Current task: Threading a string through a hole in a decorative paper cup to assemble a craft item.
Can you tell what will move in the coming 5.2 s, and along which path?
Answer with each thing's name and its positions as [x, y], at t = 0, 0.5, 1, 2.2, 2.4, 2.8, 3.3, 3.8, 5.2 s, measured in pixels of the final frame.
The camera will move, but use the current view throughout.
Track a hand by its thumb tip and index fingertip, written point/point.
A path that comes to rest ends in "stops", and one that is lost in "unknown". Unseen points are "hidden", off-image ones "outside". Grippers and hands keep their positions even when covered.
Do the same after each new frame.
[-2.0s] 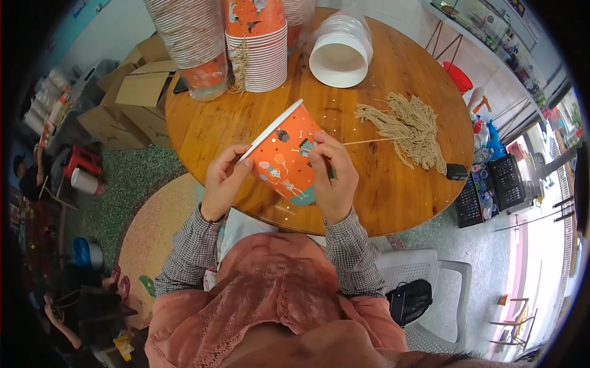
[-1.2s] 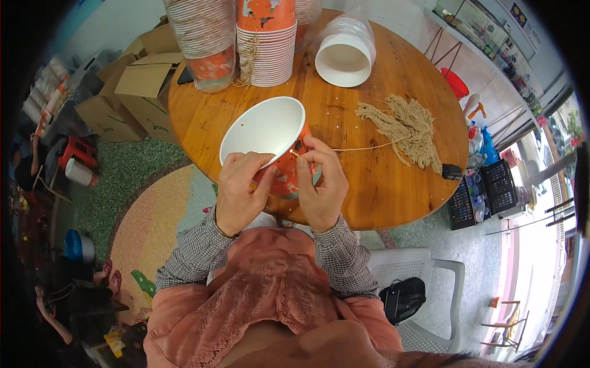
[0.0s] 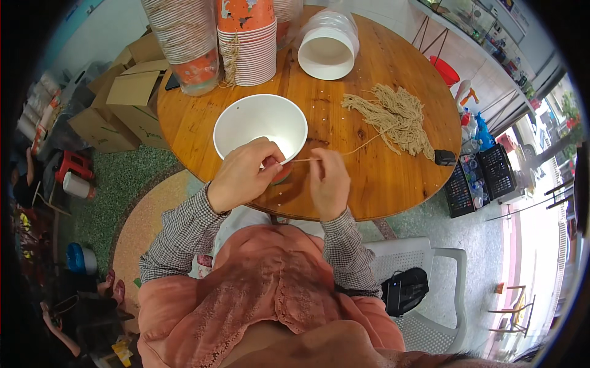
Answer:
orange patterned paper cup: [261, 134] [258, 131] [265, 130] [273, 132] [267, 130] [269, 130] [271, 132] [268, 138] [270, 138]
piece of twine string: [336, 156] [312, 165] [290, 171] [314, 170] [317, 167] [301, 173] [304, 157] [298, 171] [290, 173]
left hand: [280, 165]/[279, 162] [280, 146]/[279, 138] [285, 150]/[283, 151] [300, 155]/[302, 162] [297, 153]/[300, 161] [299, 151]/[301, 159] [295, 145]/[298, 145] [293, 140]/[292, 142] [283, 144]/[287, 143]
right hand: [314, 160]/[316, 151] [286, 151]/[285, 143] [291, 146]/[295, 143] [324, 133]/[321, 127] [334, 142]/[330, 131] [317, 151]/[315, 137] [326, 136]/[329, 135] [304, 148]/[305, 144] [294, 151]/[297, 150]

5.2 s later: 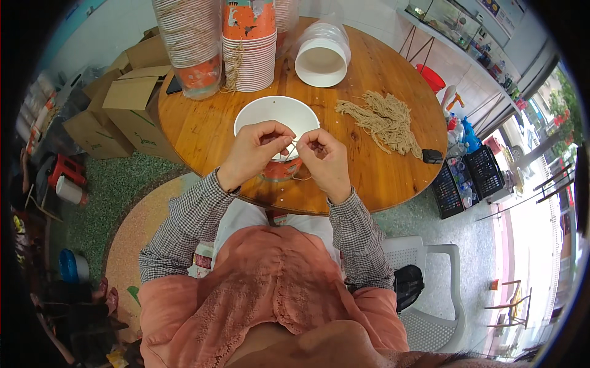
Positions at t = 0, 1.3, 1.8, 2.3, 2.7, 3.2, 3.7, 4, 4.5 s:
piece of twine string: [295, 166] [297, 166] [294, 165] [298, 172] [297, 175] [296, 169] [298, 169] [305, 162] [310, 163]
left hand: [290, 139]/[293, 138] [294, 140]/[296, 138] [292, 138]/[295, 137] [297, 144]/[299, 151] [297, 142]/[301, 148] [291, 143]/[291, 139] [291, 148]/[290, 145] [286, 152]/[288, 149] [303, 167]/[300, 163]
right hand: [299, 146]/[302, 145] [304, 139]/[304, 139] [300, 145]/[299, 145] [308, 144]/[305, 130] [306, 148]/[307, 142] [302, 148]/[300, 147] [305, 146]/[303, 145] [312, 146]/[311, 149] [320, 138]/[322, 130]

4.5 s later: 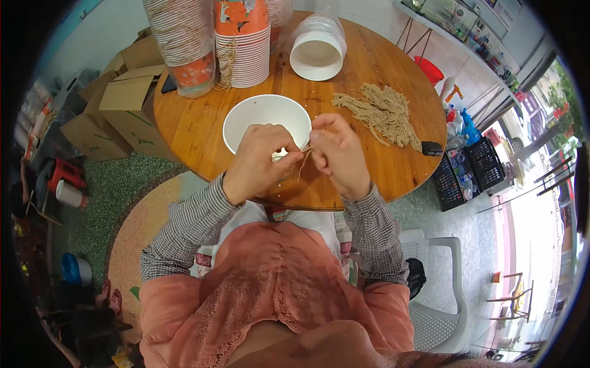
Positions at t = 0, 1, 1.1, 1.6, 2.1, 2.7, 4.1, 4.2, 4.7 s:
orange patterned paper cup: [267, 131] [256, 111] [256, 111] [256, 111] [256, 111] [273, 137] [278, 128] stops
piece of twine string: [305, 158] [292, 177] [301, 141] [271, 171] [279, 169] [300, 87] [276, 135] [276, 135] [269, 130]
left hand: [299, 162]/[296, 158] [275, 175]/[284, 166] [286, 184]/[296, 184] [282, 195]/[279, 193] [285, 179]/[285, 171] [257, 163]/[248, 156] [287, 157]/[293, 147] [287, 158]/[294, 147] [291, 159]/[296, 151]
right hand: [315, 132]/[317, 123] [323, 157]/[311, 148] [328, 148]/[320, 140] [296, 179]/[287, 169] [304, 134]/[300, 136] [395, 38]/[390, 36] [306, 160]/[308, 159] [306, 160]/[308, 160] [300, 159]/[304, 154]

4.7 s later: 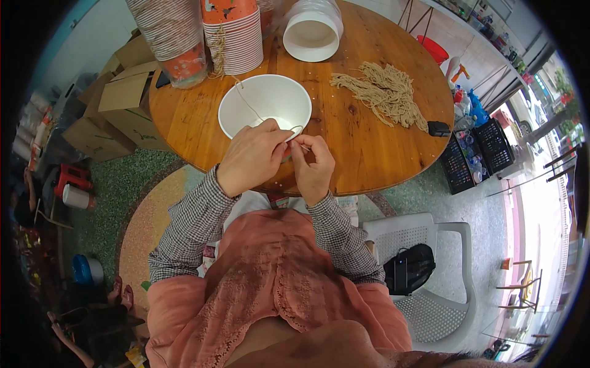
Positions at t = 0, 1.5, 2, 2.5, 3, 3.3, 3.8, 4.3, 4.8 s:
orange patterned paper cup: [265, 112] [269, 103] [266, 110] [264, 114] [278, 111] [278, 111] [279, 113] [281, 121] [278, 125]
piece of twine string: [259, 115] [273, 94] [271, 97] [270, 101] [276, 99] [265, 98] [270, 102] [278, 118] [282, 119]
left hand: [284, 144]/[290, 135] [280, 123]/[275, 116] [277, 127]/[276, 125] [272, 115]/[272, 117] [295, 124]/[295, 128] [289, 117]/[290, 122] [291, 123]/[292, 125] [274, 134]/[274, 134] [271, 129]/[275, 137]
right hand: [295, 144]/[298, 139] [285, 123]/[286, 116] [290, 115]/[290, 115] [301, 104]/[296, 101] [307, 108]/[299, 100] [310, 133]/[309, 118] [307, 129]/[306, 121] [305, 133]/[306, 128] [292, 142]/[291, 136]

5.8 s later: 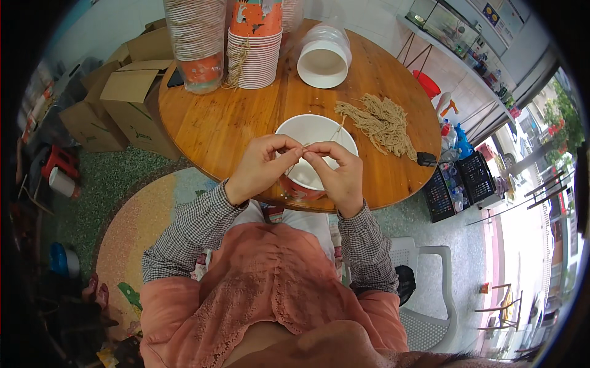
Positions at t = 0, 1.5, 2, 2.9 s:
piece of twine string: [324, 143] [316, 145] [307, 151] [307, 152]
left hand: [299, 152]/[303, 154] [299, 145]/[301, 153] [292, 155]/[291, 151] [294, 166]/[293, 158]

